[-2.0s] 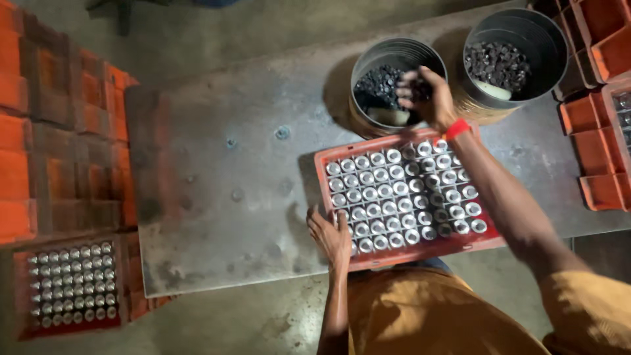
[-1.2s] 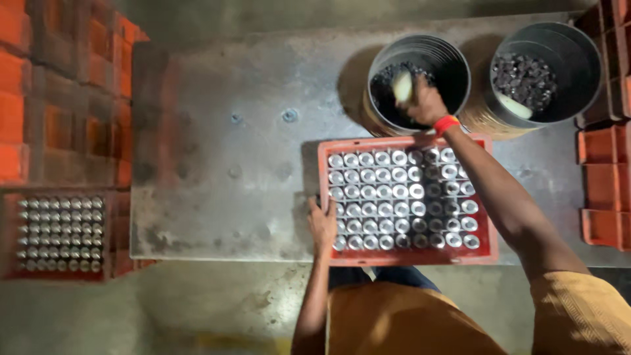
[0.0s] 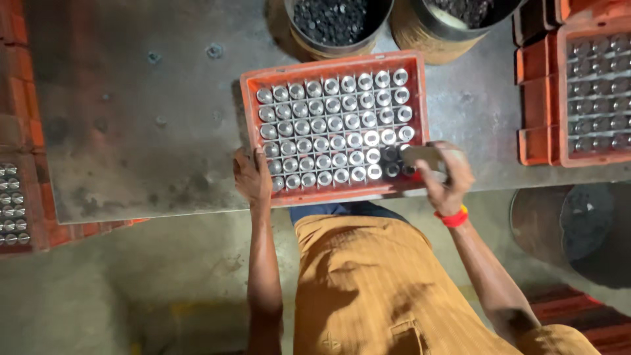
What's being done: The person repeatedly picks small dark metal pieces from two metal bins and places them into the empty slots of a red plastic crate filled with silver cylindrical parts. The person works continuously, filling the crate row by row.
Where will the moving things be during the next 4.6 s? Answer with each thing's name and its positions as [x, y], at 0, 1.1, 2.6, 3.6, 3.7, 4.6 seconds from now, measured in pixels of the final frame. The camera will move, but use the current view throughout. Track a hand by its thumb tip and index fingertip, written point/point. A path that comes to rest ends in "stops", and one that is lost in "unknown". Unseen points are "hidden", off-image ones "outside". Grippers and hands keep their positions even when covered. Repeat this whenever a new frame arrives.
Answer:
cream cylindrical tool: [422, 158] [416, 122] [392, 68] [353, 72] [351, 95] [383, 116]
left hand: [259, 149]/[243, 148] [258, 162]/[248, 163] [255, 163]/[248, 164] stops
right hand: [414, 166]/[427, 155] [408, 128]/[418, 115] [389, 72]/[398, 52] [352, 76]/[358, 53] [343, 105]/[341, 85] [375, 122]/[381, 106]

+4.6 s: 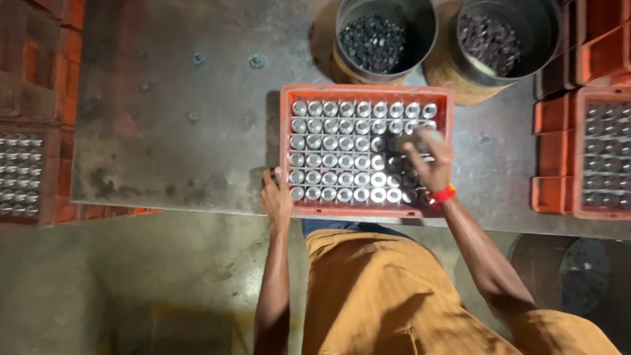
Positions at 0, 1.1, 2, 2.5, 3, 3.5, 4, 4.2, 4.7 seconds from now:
cream cylindrical tool: [416, 142] [406, 182] [381, 177] [359, 173] [359, 152] [355, 135] [361, 115] [371, 104] [347, 89]
right hand: [405, 147]/[414, 133] [404, 188]/[413, 175] [379, 185]/[391, 173] [353, 183]/[356, 165] [348, 162]/[348, 145] [347, 143]/[346, 127] [355, 123]/[360, 106] [360, 115]/[366, 99] [345, 98]/[348, 82]

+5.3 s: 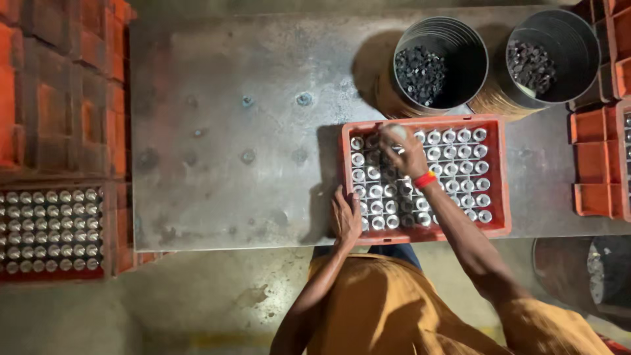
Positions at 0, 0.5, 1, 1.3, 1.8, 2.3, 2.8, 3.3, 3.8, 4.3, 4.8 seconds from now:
cream cylindrical tool: [391, 135] [386, 153] [399, 162] [408, 164] [408, 183] [393, 208] [384, 193] [415, 222] [418, 202] [374, 230] [382, 187]
right hand: [385, 142]/[390, 125] [377, 160]/[379, 141] [388, 172]/[396, 157] [399, 173]/[404, 159] [398, 195]/[405, 183] [388, 217]/[392, 203] [379, 201]/[383, 185] [404, 233]/[410, 222] [415, 212]/[427, 200] [368, 239]/[365, 226] [373, 199]/[376, 187]

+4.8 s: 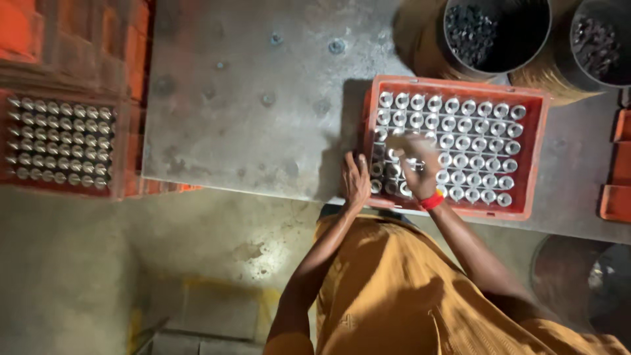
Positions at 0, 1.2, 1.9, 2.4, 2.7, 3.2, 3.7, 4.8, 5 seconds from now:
cream cylindrical tool: [406, 144] [414, 81] [419, 117] [432, 117] [480, 158] [503, 30] [492, 39] stops
silver cylindrical part: hidden [375, 186] [375, 186] [375, 186] [375, 186] [375, 186] [375, 186] [379, 180] [388, 179]
silver cylindrical part: hidden [391, 188] [391, 188] [391, 188] [391, 188] [391, 188] [391, 188] [428, 191] [442, 185]
left hand: [364, 154]/[354, 149] [365, 154]/[355, 147] [363, 156]/[351, 148] [356, 156]/[343, 150] [354, 156]/[339, 151] [359, 154]/[342, 148] [370, 153]/[350, 145] [383, 185]/[377, 178] [392, 175]/[383, 165]
right hand: [393, 156]/[399, 143] [399, 85]/[406, 71] [414, 123]/[420, 108] [425, 124]/[428, 108] [478, 168]/[483, 149] [507, 44]/[511, 14] [489, 133]/[484, 123] [436, 184]/[436, 177] [445, 177]/[437, 168]

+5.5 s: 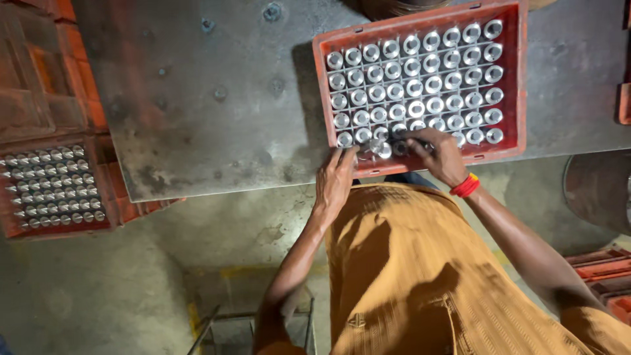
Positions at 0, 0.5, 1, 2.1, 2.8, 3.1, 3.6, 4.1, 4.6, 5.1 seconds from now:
silver cylindrical part: [386, 146] hidden hidden hidden [366, 154] stops
silver cylindrical part: [437, 143] [437, 143] [437, 143] [437, 143] [475, 138] [445, 142] [440, 141] stops
silver cylindrical part: [475, 136] [475, 136] [475, 136] hidden hidden hidden hidden hidden [517, 134] [487, 136]
left hand: [350, 165]/[358, 149] [375, 150]/[368, 145] [380, 157]/[386, 142] [408, 151]/[418, 136] [422, 128]/[417, 127] [429, 154]/[438, 144] [445, 150]/[445, 130] [452, 141]/[458, 127] [470, 134]/[459, 129] [461, 151]/[467, 136]
right hand: [410, 144]/[405, 135] [418, 149]/[416, 141] [399, 156]/[397, 145] [447, 150]/[446, 139] [471, 138]/[464, 130] [465, 152]/[456, 139] [481, 143]/[474, 127] [479, 149]/[479, 132] [530, 126]/[525, 113] [502, 146]/[489, 132]

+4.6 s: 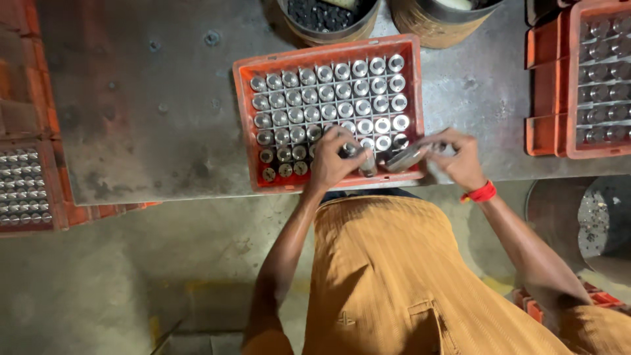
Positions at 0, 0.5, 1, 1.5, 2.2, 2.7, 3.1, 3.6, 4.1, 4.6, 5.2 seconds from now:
silver cylindrical part: [406, 158] [386, 159] stops
silver cylindrical part: hidden hidden [418, 154] [401, 159] [395, 162] stops
silver cylindrical part: [284, 154] [284, 154] [284, 154] hidden hidden [280, 155] [302, 151] [277, 153] stops
left hand: [370, 157]/[365, 151] [365, 172]/[370, 158] [317, 154]/[316, 146] [288, 158]/[288, 153] [270, 163]/[257, 146] [269, 161]/[259, 149] [267, 158]/[256, 145] [269, 156]/[267, 140] [268, 138]/[257, 123] [263, 139]/[252, 129] [265, 155]/[264, 135]
right hand: [416, 151]/[414, 140] [399, 169]/[389, 156] [423, 161]/[420, 143] [404, 170]/[402, 153] [280, 164]/[278, 151] [281, 159]/[282, 151] [290, 153]/[302, 146] [279, 157]/[277, 145] [280, 150]/[279, 132] [278, 143]/[278, 132] [287, 152]/[274, 135]

